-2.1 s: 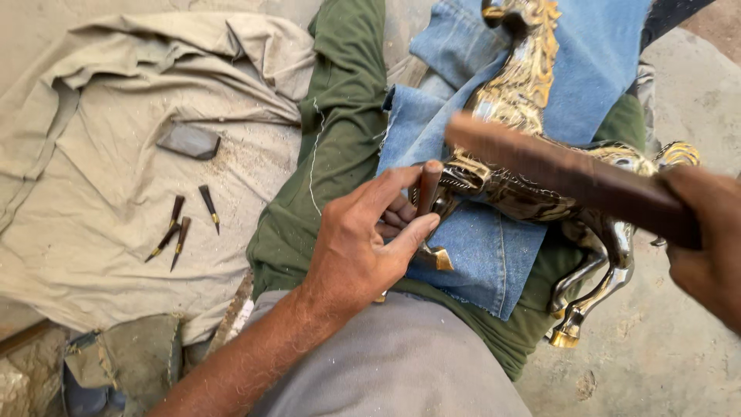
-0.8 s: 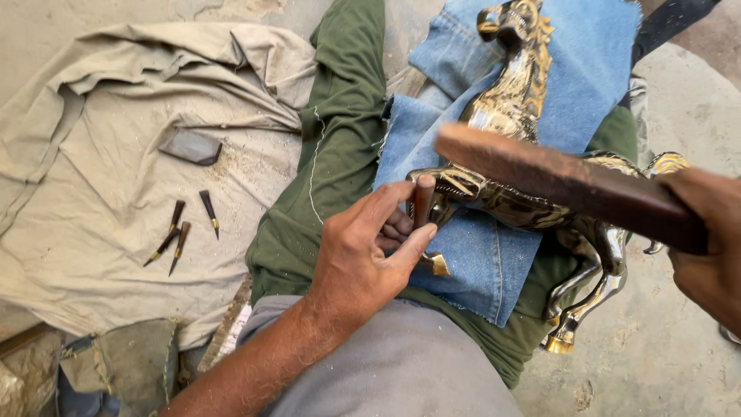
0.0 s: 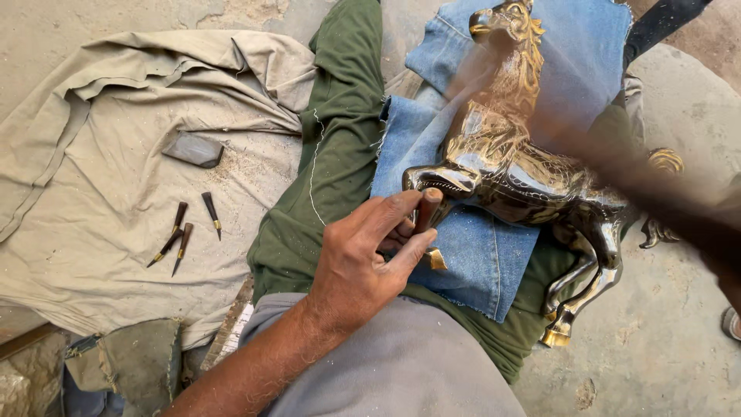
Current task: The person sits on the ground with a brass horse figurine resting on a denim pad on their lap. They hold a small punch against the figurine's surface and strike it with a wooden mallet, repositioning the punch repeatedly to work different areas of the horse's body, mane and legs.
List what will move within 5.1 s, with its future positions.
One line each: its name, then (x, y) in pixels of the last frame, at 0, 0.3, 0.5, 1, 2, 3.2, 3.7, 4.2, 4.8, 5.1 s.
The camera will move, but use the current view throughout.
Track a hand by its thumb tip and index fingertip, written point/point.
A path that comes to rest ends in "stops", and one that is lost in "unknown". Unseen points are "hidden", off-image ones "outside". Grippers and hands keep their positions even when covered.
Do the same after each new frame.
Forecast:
dark wooden mallet stick: (614, 162) (577, 182) (644, 107) (544, 35) (541, 218) outside (659, 123) outside outside outside
small wooden-handled punch: (425, 214) (414, 214) (410, 212) (390, 225) (357, 98) (500, 66) (507, 83) (503, 80) (504, 79) (504, 92)
left hand: (432, 237)/(423, 192) (429, 236)/(416, 199) (422, 238)/(409, 197) (408, 240)/(397, 219) (373, 122)/(370, 98) (480, 101)/(519, 38) (480, 111)/(524, 60) (483, 108)/(525, 53) (479, 113)/(521, 58) (482, 116)/(524, 62)
right hand: (670, 243)/(670, 211) (670, 228)/(659, 190) (636, 204)/(669, 161) (658, 286)/(691, 217) (541, 282)/(570, 247) (631, 191)/(670, 161) (680, 176)/(703, 139) (667, 177)/(691, 142) (666, 165)/(706, 121) (664, 177)/(686, 150)

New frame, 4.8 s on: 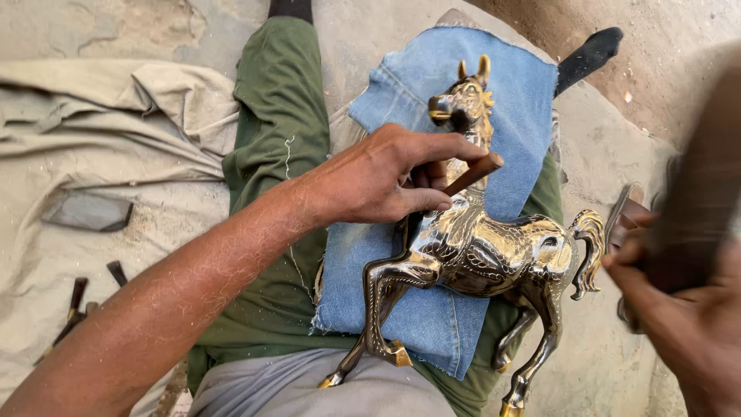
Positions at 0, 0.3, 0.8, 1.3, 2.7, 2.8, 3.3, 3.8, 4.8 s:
dark wooden mallet stick: (697, 191) (697, 230) (640, 219) (599, 225) (603, 238) (705, 246) (697, 281) (705, 265) (634, 262)
small wooden-handled punch: (468, 177) (471, 195) (471, 198) (472, 200) (480, 214) (480, 203) (481, 209) (483, 219) (488, 239)
left hand: (442, 209)/(486, 158) (447, 216)/(492, 167) (444, 220)/(493, 172) (446, 222)/(494, 174) (453, 241)/(500, 189) (454, 238)/(497, 185) (456, 241)/(497, 188) (455, 249)/(498, 198) (452, 266)/(504, 227)
right hand: (618, 259)/(651, 221) (614, 266)/(634, 243) (618, 274)/(631, 260) (615, 281)/(630, 268) (618, 295)/(633, 281) (625, 294)/(644, 276) (624, 291)/(641, 272) (622, 303)/(634, 283) (622, 319)/(643, 298)

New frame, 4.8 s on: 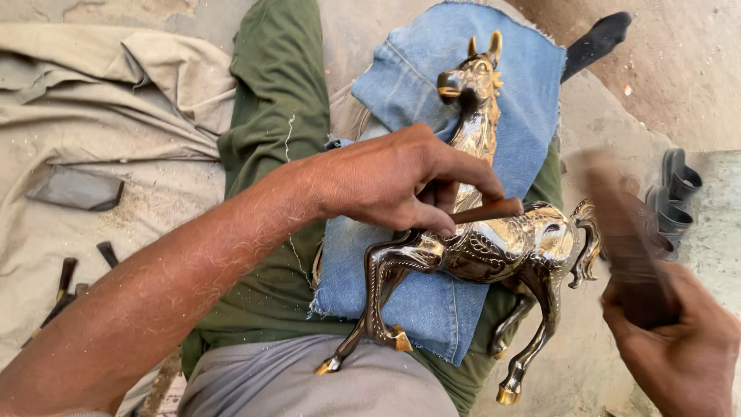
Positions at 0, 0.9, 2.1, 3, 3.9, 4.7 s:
dark wooden mallet stick: (625, 243) (520, 300) (502, 337) (452, 309) (624, 316) (605, 370)
small wooden-handled punch: (484, 212) (500, 193) (481, 322) (413, 310) (495, 260) (522, 258)
left hand: (447, 238)/(500, 200) (476, 228)/(524, 173) (492, 350)/(466, 280) (415, 358)/(427, 305) (458, 276)/(519, 240) (492, 280)/(543, 243)
right hand: (611, 298)/(633, 277) (519, 385)/(542, 332) outside/(502, 400) (441, 356)/(484, 318) (545, 355)/(571, 333) (563, 349)/(581, 354)

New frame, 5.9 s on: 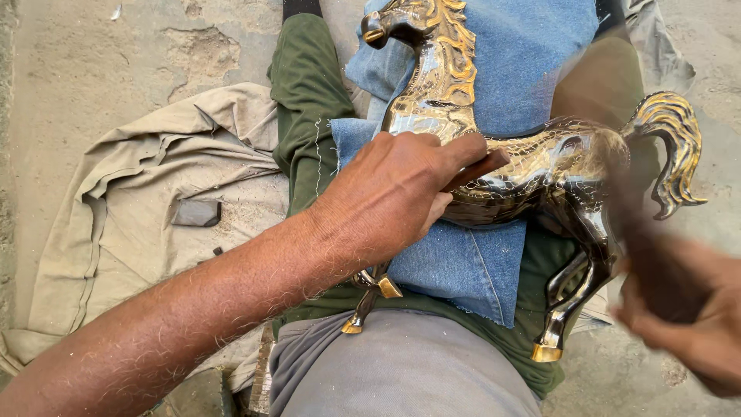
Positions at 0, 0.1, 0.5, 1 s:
dark wooden mallet stick: (643, 226) (600, 207) (708, 191) (740, 269)
left hand: (452, 186)/(493, 147) (447, 190)/(496, 154) (443, 195)/(488, 151) (445, 205)/(497, 152)
right hand: (601, 304)/(633, 297) (600, 310)/(626, 282) (608, 285)/(626, 258) (631, 297)/(651, 290)

